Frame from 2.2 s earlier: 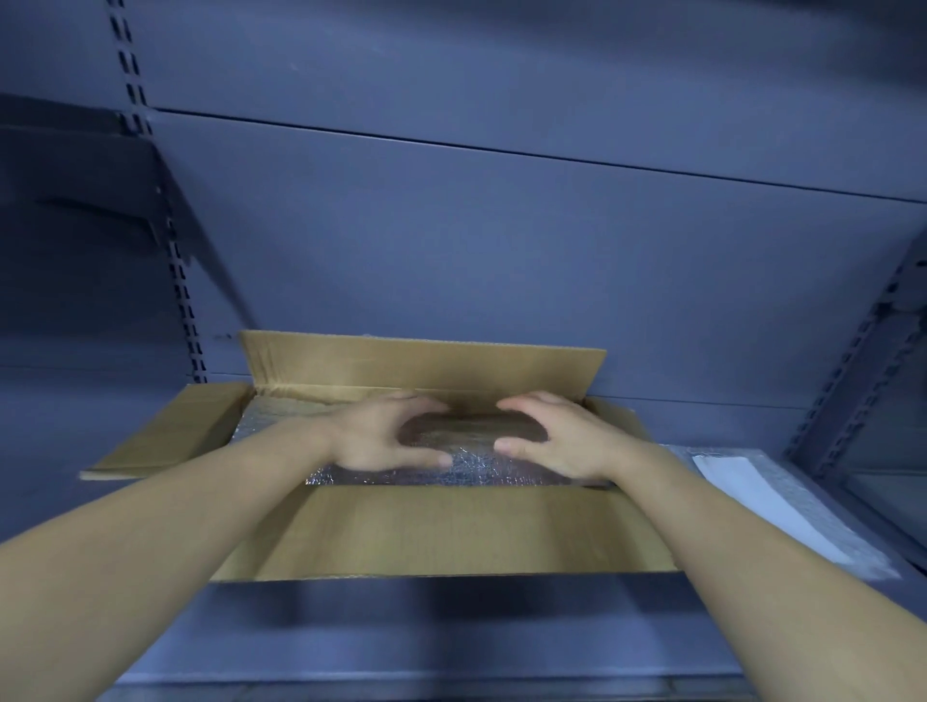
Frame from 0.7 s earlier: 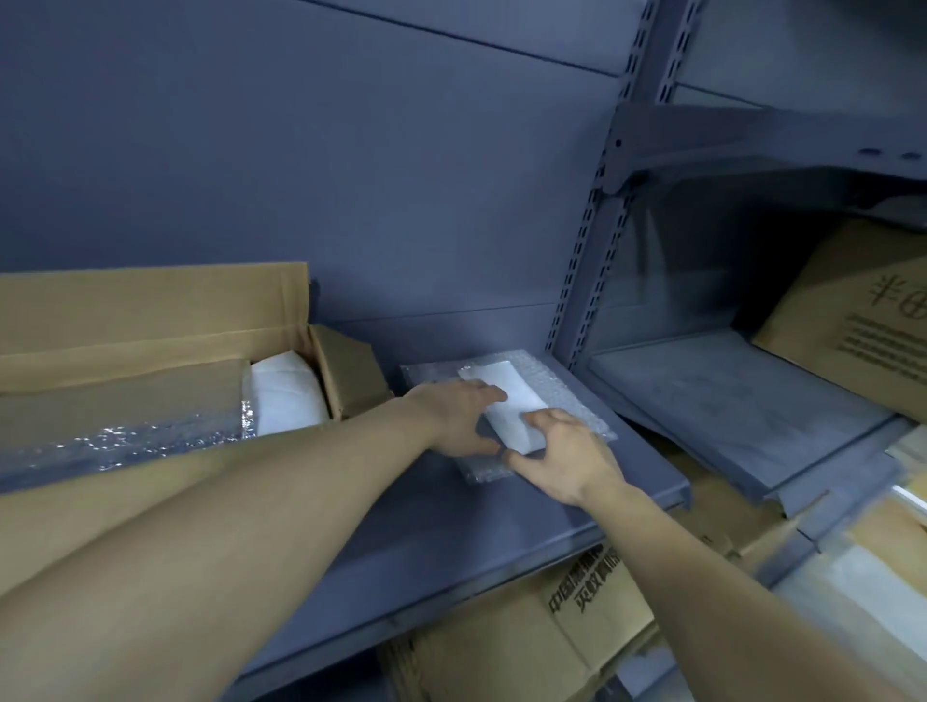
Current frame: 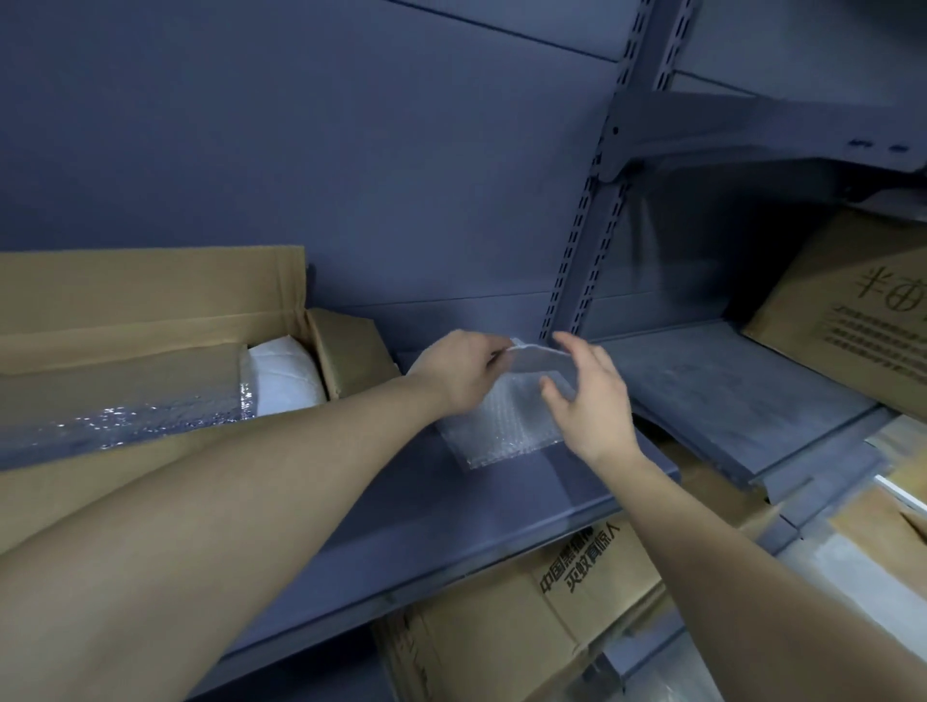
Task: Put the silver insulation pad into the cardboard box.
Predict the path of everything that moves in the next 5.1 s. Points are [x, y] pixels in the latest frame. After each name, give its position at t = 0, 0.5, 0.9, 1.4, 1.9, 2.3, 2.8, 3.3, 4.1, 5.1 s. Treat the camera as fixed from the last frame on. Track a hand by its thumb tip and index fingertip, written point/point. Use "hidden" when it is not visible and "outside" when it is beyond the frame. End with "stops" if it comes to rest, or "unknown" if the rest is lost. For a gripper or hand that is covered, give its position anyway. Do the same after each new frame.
small silver insulation pad: [530, 360] [509, 321] [368, 284] [259, 328] [272, 358] [285, 366] [296, 382] [295, 386] [300, 388] [285, 390]
left hand: [506, 350]/[493, 374] [478, 305]/[481, 286] [308, 279]/[292, 204] [205, 371]/[208, 309] [231, 415]/[235, 387] [249, 421]/[262, 343] [254, 436]/[271, 353] [247, 432]/[272, 342] [248, 436]/[276, 345] [228, 420]/[246, 373]
right hand: [549, 379]/[555, 334] [538, 321]/[577, 266] [407, 287]/[396, 272] [276, 337]/[268, 288] [289, 388]/[272, 347] [274, 419]/[266, 344] [298, 428]/[262, 338] [282, 427]/[271, 349] [293, 426]/[250, 330] [256, 424]/[272, 380]

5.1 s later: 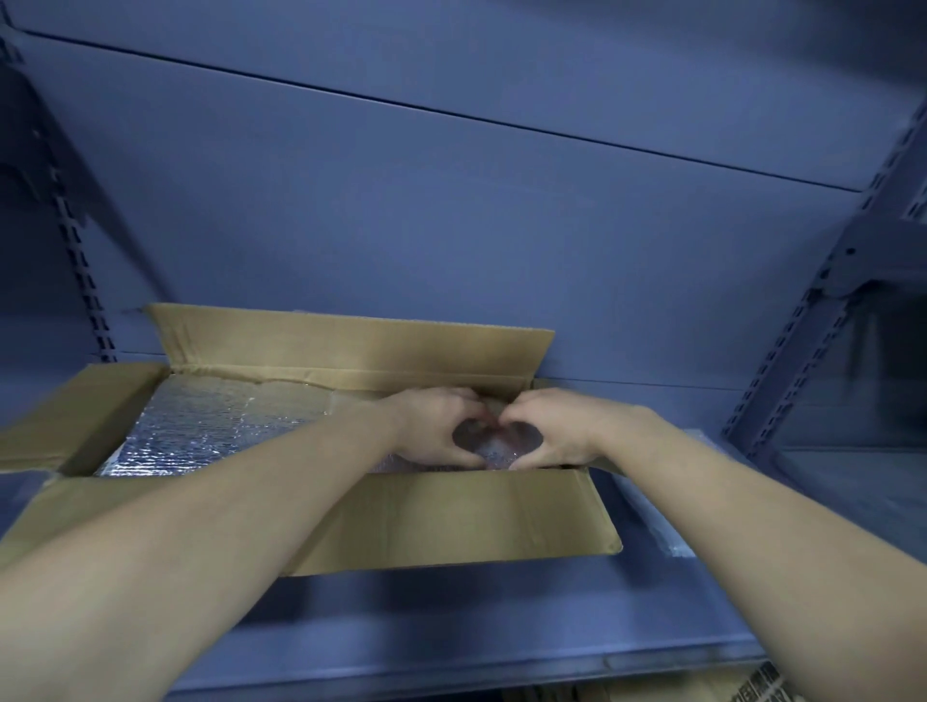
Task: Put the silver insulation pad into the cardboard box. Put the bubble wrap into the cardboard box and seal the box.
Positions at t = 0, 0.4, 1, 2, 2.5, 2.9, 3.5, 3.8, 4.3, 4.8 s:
small silver insulation pad: [500, 441] [497, 438] [500, 436] [516, 430] stops
clear bubble wrap sheet: [674, 499] [674, 499] [674, 499] [674, 499] [674, 499] [693, 487] [767, 448] [739, 435] [709, 367] [577, 378]
left hand: [490, 463]/[493, 425] [491, 447]/[488, 429] [486, 458]/[486, 432] [692, 466]/[675, 425] [725, 553]/[694, 513] [683, 521]/[682, 522] [724, 413]/[738, 423] [696, 390]/[689, 354] [636, 308]/[635, 302] [494, 327]/[472, 280]
right hand: [505, 470]/[508, 434] [507, 463]/[505, 438] [518, 453]/[518, 442] [706, 478]/[705, 451] [737, 545]/[730, 512] [744, 539]/[725, 511] [812, 471]/[849, 435] [818, 417]/[810, 424] [813, 360]/[826, 341] [676, 340]/[725, 305]

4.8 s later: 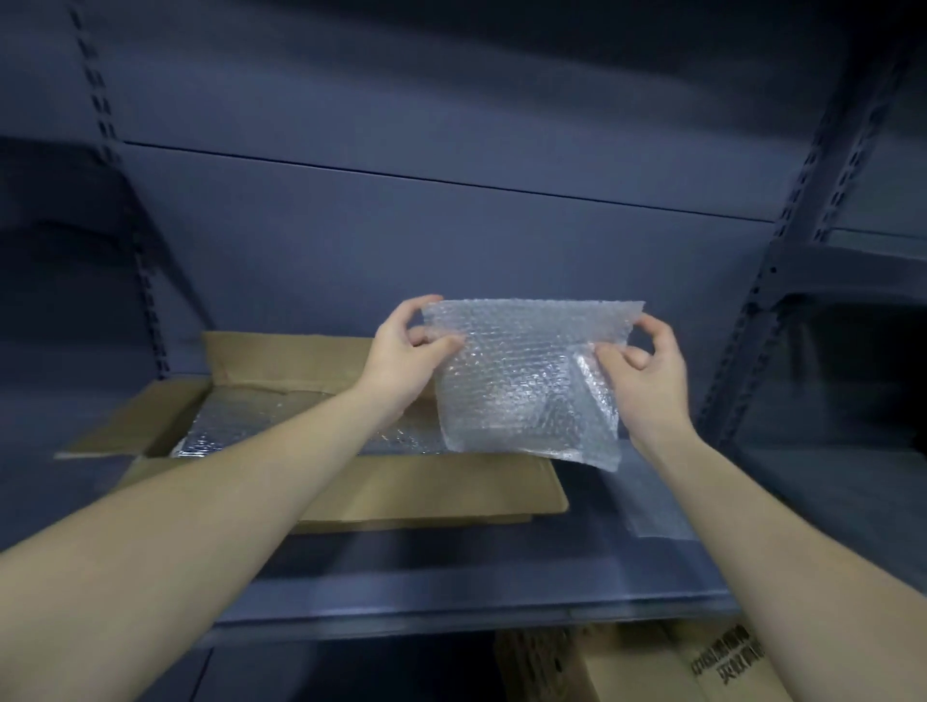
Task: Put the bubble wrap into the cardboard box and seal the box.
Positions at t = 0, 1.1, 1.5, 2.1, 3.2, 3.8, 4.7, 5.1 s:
clear bubble wrap sheet: [529, 376] [280, 405] [276, 412] [279, 418] [277, 426] stops
left hand: [462, 339]/[445, 304] [212, 374]/[217, 366] [217, 410]/[231, 379] [232, 450]/[262, 412] [214, 457]/[248, 413] [204, 462]/[253, 407] [191, 469]/[177, 458] [202, 461]/[179, 446]
right hand: [599, 344]/[628, 315] [328, 408]/[332, 386] [321, 406]/[331, 382] [287, 454]/[286, 409] [306, 461]/[284, 399] [304, 462]/[287, 403] [286, 461]/[284, 418] [283, 463]/[274, 410]

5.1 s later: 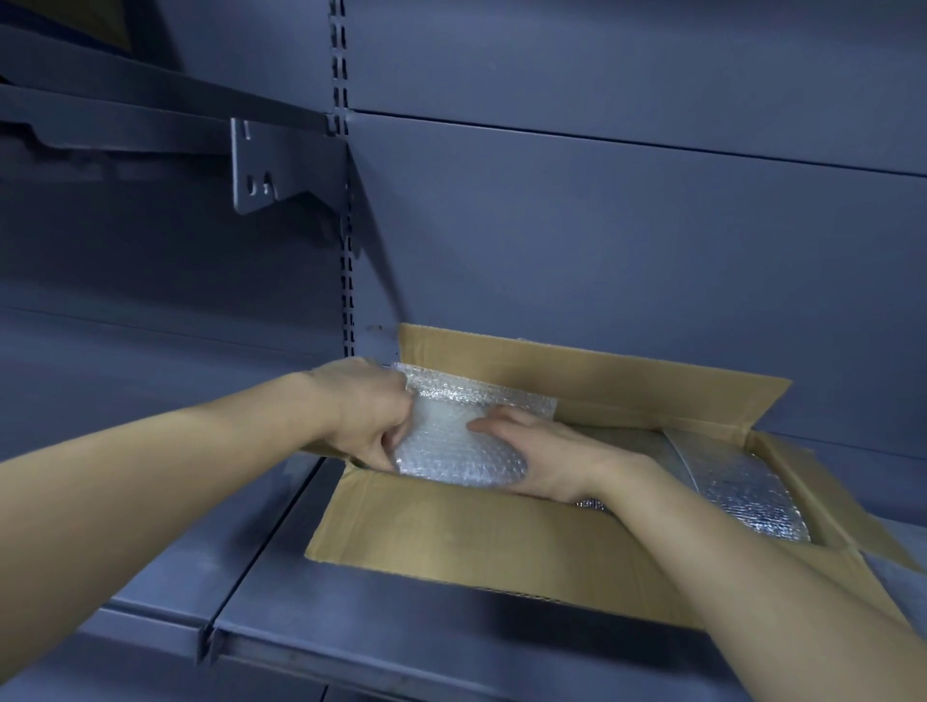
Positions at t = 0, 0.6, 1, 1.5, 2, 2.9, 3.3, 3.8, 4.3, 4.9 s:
clear bubble wrap sheet: [461, 436] [461, 439] [461, 443] [462, 450] [460, 453] [467, 453] [475, 453] [463, 450] [458, 446] [452, 445]
left hand: [400, 473]/[377, 450] [427, 474]/[411, 432] [428, 486]/[459, 409] [424, 482]/[462, 406] [424, 488]/[461, 405] [396, 468]/[456, 405] [403, 476]/[454, 401] [453, 437]/[454, 411] [432, 452]/[451, 428] [430, 450]/[448, 430]
right hand: [481, 489]/[467, 420] [466, 486]/[458, 417] [462, 477]/[471, 396] [448, 455]/[468, 404] [435, 456]/[455, 398] [495, 490]/[481, 416] [508, 493]/[495, 418] [493, 448]/[494, 400] [485, 469]/[488, 419] [474, 462]/[477, 420]

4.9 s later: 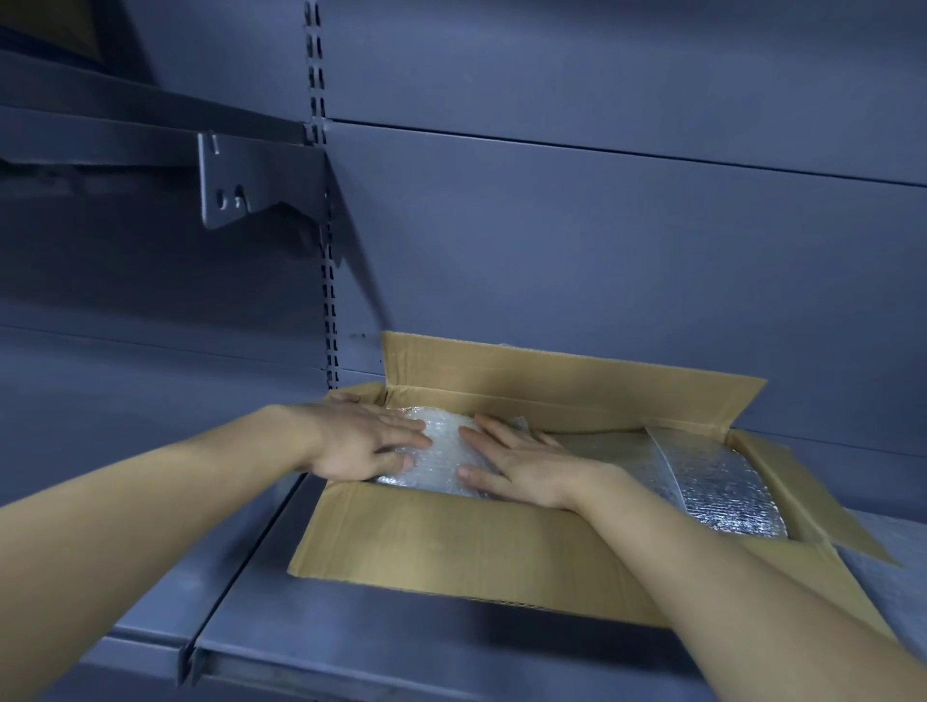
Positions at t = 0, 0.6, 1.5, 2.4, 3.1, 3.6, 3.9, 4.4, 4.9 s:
clear bubble wrap sheet: [439, 452] [433, 451] [447, 452] [478, 452] [410, 429] stops
clear bubble wrap sheet: [889, 575] [889, 575] [889, 575] [889, 575] [889, 575] [889, 575] [889, 575] [894, 578] outside
left hand: [415, 457]/[433, 436] [397, 459]/[414, 443] [423, 452]/[430, 420] [483, 462]/[480, 405] [781, 504]/[765, 441] outside outside outside outside
right hand: [460, 469]/[462, 426] [453, 465]/[454, 423] [479, 454]/[475, 419] [506, 447]/[505, 407] [834, 511]/[818, 461] outside outside outside outside

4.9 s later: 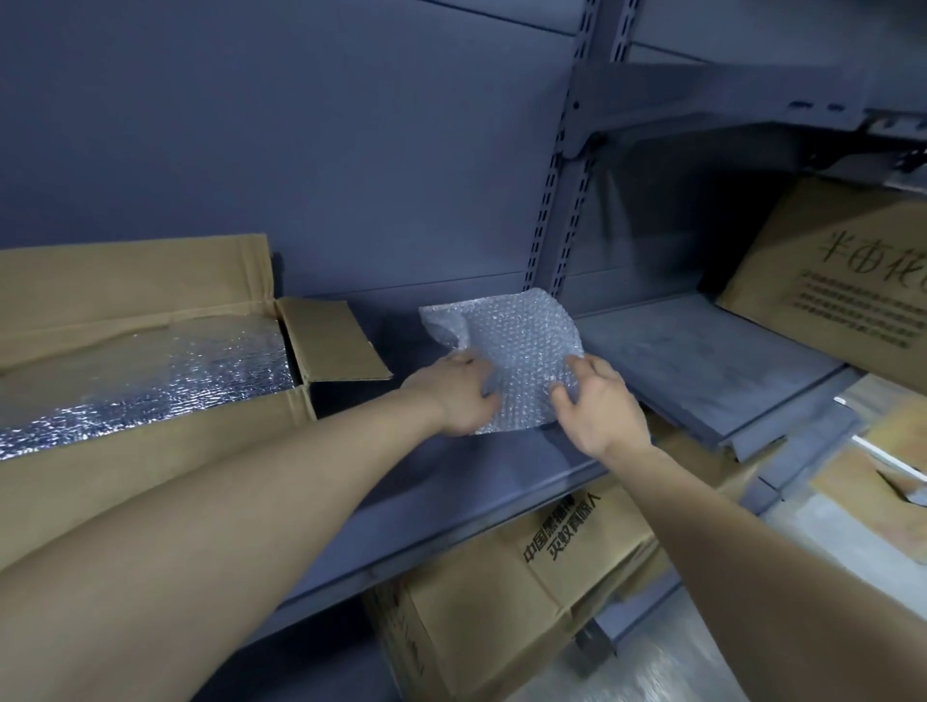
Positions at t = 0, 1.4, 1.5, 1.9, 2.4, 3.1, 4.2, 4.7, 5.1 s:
clear bubble wrap sheet: [510, 356] [252, 327] [253, 325] [207, 348] [185, 370] [197, 373] [224, 374] [225, 381] [227, 383]
left hand: [499, 391]/[491, 360] [112, 362]/[142, 351] [102, 361]/[139, 355] [14, 389]/[61, 389] [24, 382]/[34, 347] [100, 416]/[139, 363] [79, 362]/[104, 341] [40, 357]/[69, 324] [25, 356]/[60, 330]
right hand: [558, 380]/[571, 355] [280, 339]/[301, 311] [289, 336]/[310, 316] [256, 361]/[281, 356] [208, 356]/[225, 298] [138, 399]/[179, 349] [213, 334]/[220, 311] [245, 337]/[230, 303] [249, 339]/[232, 307]

